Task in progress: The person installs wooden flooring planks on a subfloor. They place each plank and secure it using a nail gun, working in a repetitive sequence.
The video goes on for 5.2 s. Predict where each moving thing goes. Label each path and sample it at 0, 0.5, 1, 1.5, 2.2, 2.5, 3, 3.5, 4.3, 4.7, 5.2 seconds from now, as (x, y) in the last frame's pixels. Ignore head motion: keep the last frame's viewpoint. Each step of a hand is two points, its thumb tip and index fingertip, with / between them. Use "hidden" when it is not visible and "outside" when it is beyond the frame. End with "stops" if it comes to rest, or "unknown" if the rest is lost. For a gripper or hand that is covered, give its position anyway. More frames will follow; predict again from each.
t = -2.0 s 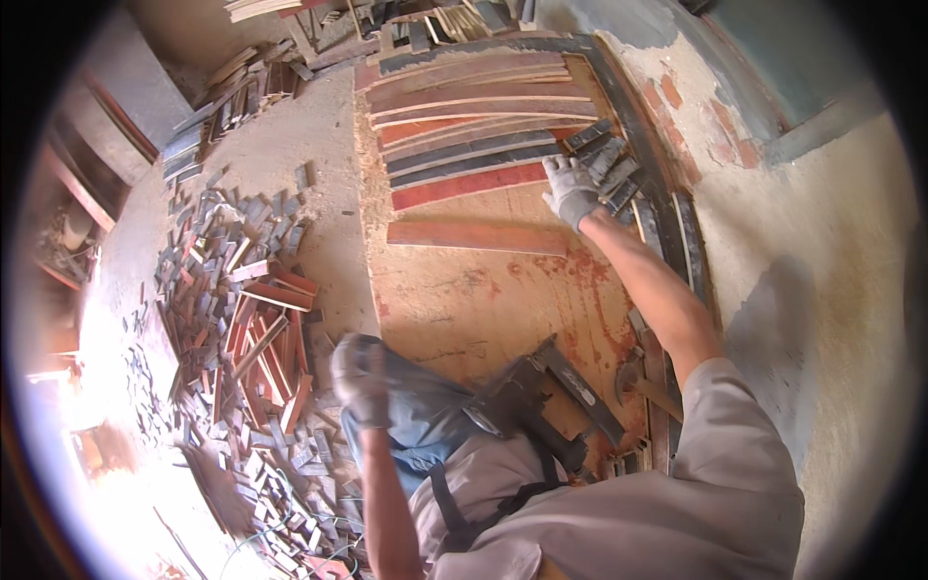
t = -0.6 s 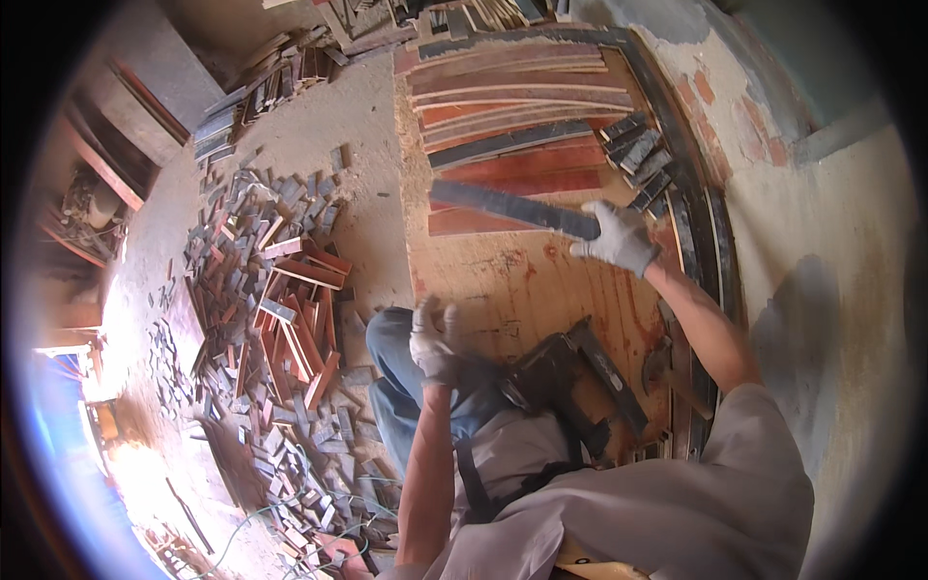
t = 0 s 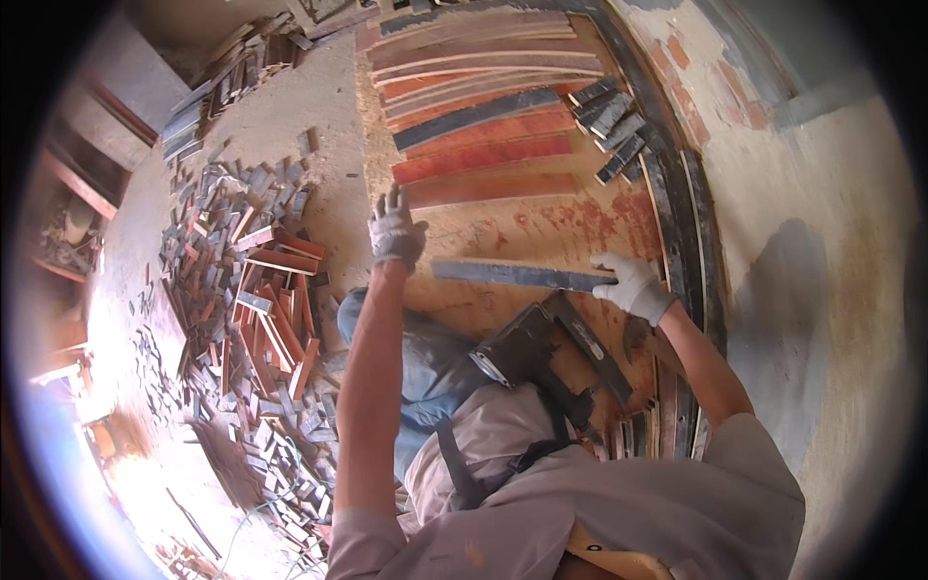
black wooden plank: (522, 274) (599, 287) (599, 196) (581, 252) (523, 243) (513, 239) (500, 251) (514, 247) (543, 272) (518, 242) (510, 243)
orange-brown wooden plank: (489, 188) (497, 198) (474, 238) (488, 254) (499, 233) (489, 235) (499, 234) (506, 217) (509, 229) (500, 217) (501, 226)
left hand: (420, 222)/(403, 187) (414, 229)/(413, 220) (408, 274)/(396, 264) (410, 276)/(405, 260) (404, 266)/(397, 260) (404, 269)/(402, 268) (416, 272)/(400, 270) (420, 262)/(409, 262) (429, 275)/(422, 267) (414, 272)/(414, 261) (431, 290)/(428, 273)
right hand: (601, 285)/(601, 258) (585, 284)/(586, 263) (597, 249)/(618, 229) (607, 278)/(616, 244) (532, 243)/(513, 216) (524, 236)/(502, 218) (543, 227)/(562, 196) (601, 219)/(602, 217) (634, 218)/(630, 212) (609, 199)/(605, 193) (597, 189)/(594, 187)

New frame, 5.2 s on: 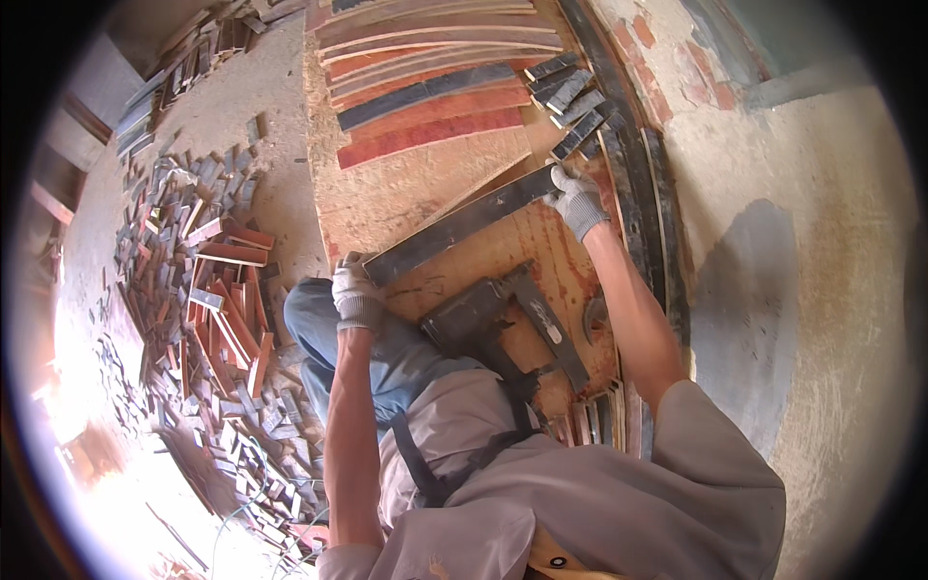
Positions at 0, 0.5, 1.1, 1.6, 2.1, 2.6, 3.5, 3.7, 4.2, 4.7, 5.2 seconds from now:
black wooden plank: (461, 223) (472, 264) (459, 248) (457, 255) (460, 251) (457, 250) (443, 255) stops
orange-brown wooden plank: (450, 206) (456, 239) (454, 237) (450, 239) (453, 235) (453, 235) (441, 243) stops
left hand: (380, 276)/(376, 258) (358, 270)/(364, 250) (352, 265)/(348, 255) (351, 257)/(345, 260) (350, 256)/(342, 262) (349, 257)/(338, 250) (353, 276)/(340, 269) (349, 280)/(335, 272) stops
right hand: (553, 166)/(549, 164) (572, 226)/(567, 224) (554, 205)/(552, 204) (562, 216)/(560, 214) (550, 212)/(550, 206) (560, 211)/(556, 206) (544, 224)/(544, 220) stops

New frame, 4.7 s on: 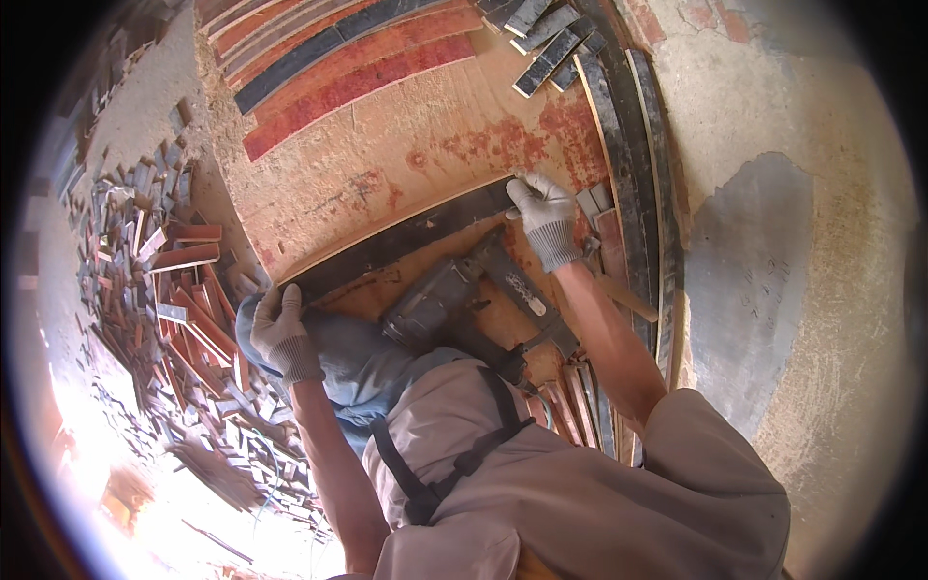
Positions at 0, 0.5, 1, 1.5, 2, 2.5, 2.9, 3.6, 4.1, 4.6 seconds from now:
dark gray nail gun: (441, 302) (441, 302) (441, 302) (441, 302) (441, 302) (554, 296) (601, 211) (583, 208) (553, 214) (528, 220)
left hand: (290, 288)/(280, 283) (291, 287)/(282, 284) (292, 286)/(281, 283) (417, 228)/(400, 220) (410, 225)/(401, 224) (404, 219)/(401, 223) stops
right hand: (513, 182)/(511, 175) (515, 181)/(515, 177) (506, 181)/(511, 180) (502, 180)/(510, 182) (459, 352)/(496, 287) (539, 349)/(543, 323) (591, 273)/(594, 295) (573, 273)/(585, 293) (557, 284)/(562, 305) (528, 289)/(525, 298)

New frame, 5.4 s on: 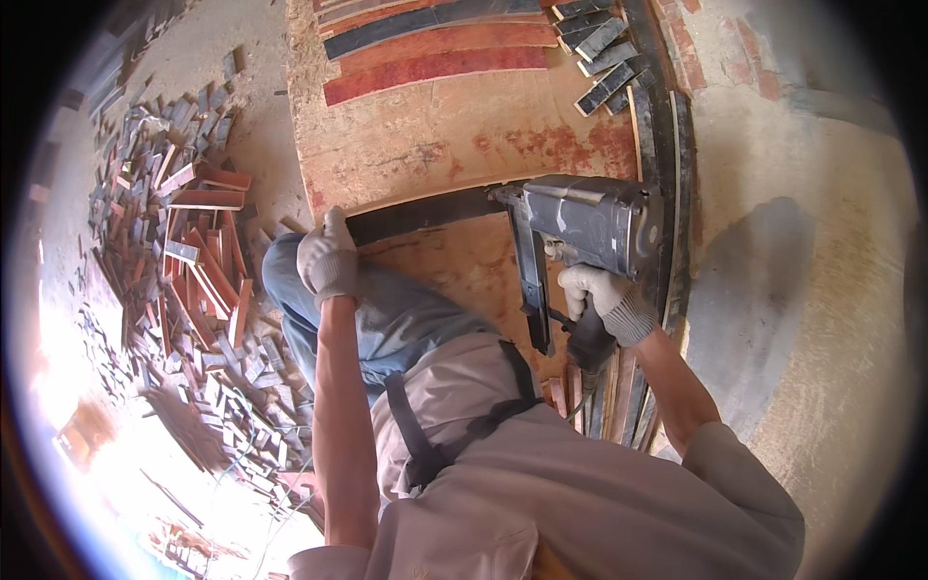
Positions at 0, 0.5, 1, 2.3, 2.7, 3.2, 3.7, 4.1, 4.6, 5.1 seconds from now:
black wooden plank: (452, 206) (505, 217) (504, 216) (504, 210) (502, 213) (444, 212) (195, 216) hidden hidden hidden
orange-brown wooden plank: (450, 190) (499, 194) (500, 189) (507, 182) (502, 181) (438, 183) (213, 203) (241, 191) stops
dark gray nail gun: (577, 222) (581, 250) (574, 254) (537, 267) (586, 245) (537, 278) (477, 272) stops
red wooden plank: (432, 65) (432, 65) (432, 65) (432, 65) (432, 65) (432, 65) (432, 65) (411, 84) (421, 136) (433, 214)
orange-red wooden plank: (441, 41) (441, 41) (441, 41) (441, 41) (441, 41) (441, 41) (441, 41) (415, 61) (427, 122) (431, 201)
left hand: (335, 210)/(338, 236) (436, 245)/(412, 230) (426, 239)/(415, 228) (445, 251)/(415, 231) (420, 239)/(414, 225) (351, 250)/(331, 234) (288, 276)/(278, 265) (352, 254)/(337, 249) (352, 250)/(336, 245) (357, 217)/(335, 205)
right hand: (566, 272)/(576, 296) (561, 298)/(564, 323) (554, 301)/(552, 321) (522, 312)/(527, 321) (564, 288)/(570, 314) (530, 312)/(561, 274) (501, 115)/(511, 82) (478, 107)/(488, 50) (494, 146)/(493, 120) (509, 186)/(497, 160)

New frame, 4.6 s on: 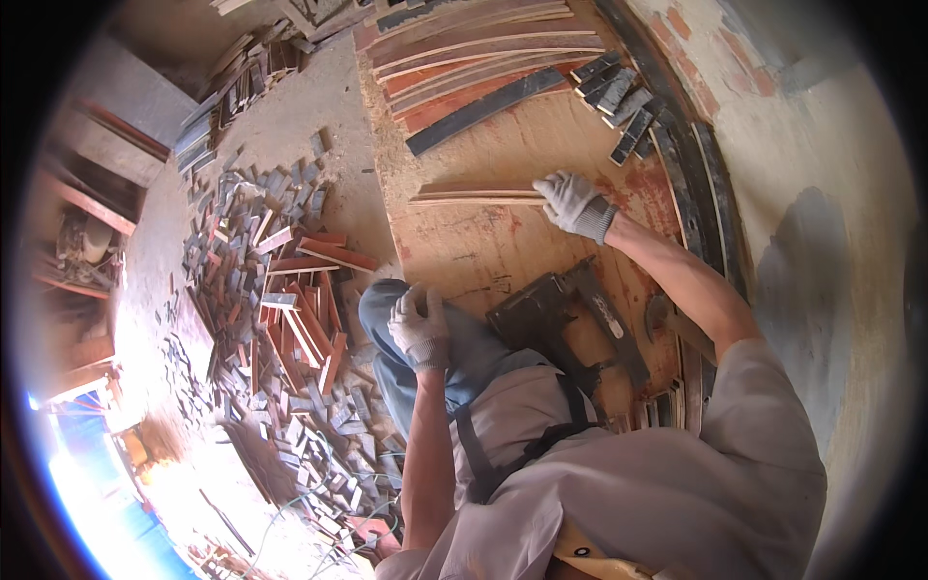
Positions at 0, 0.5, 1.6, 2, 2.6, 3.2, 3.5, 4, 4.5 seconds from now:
red wooden plank: (486, 200) (501, 264) (534, 250) (521, 249) (518, 248) (515, 257) stops
orange-red wooden plank: (489, 188) (498, 253) (526, 241) (517, 239) stops
left hand: (434, 293)/(421, 290) (438, 268)/(420, 260) (425, 275)/(421, 277) (419, 275)/(420, 285) (430, 273)/(420, 270) (424, 280)/(411, 274) stops
right hand: (548, 204)/(543, 182) (564, 237)/(551, 215) (624, 204)/(626, 193) (607, 211)/(610, 200) (606, 217)/(610, 209) (603, 230)/(608, 223) (606, 237)/(611, 227) (608, 242)/(611, 234) (601, 232)/(605, 229)

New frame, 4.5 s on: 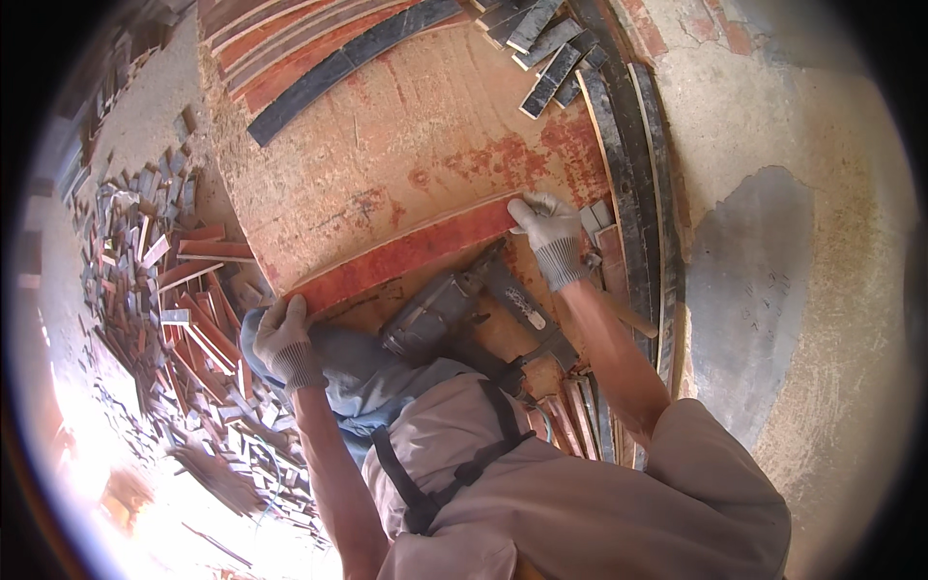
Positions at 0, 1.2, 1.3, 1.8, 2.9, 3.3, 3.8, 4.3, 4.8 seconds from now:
dark gray nail gun: (438, 316) (438, 316) (438, 316) (438, 316) (467, 316) (616, 251) (607, 228) (608, 227) (579, 233)
left hand: (296, 297)/(288, 296) (441, 250)/(419, 225) (439, 245)/(421, 226) (430, 234)/(426, 230) stops
right hand: (511, 203)/(515, 196) (510, 201)/(515, 203) (509, 201)/(515, 203) (512, 205)/(518, 199) (474, 360)/(506, 296) (591, 313)/(596, 328) (594, 292)/(596, 311) (596, 291)/(592, 302) (570, 293)/(575, 313)

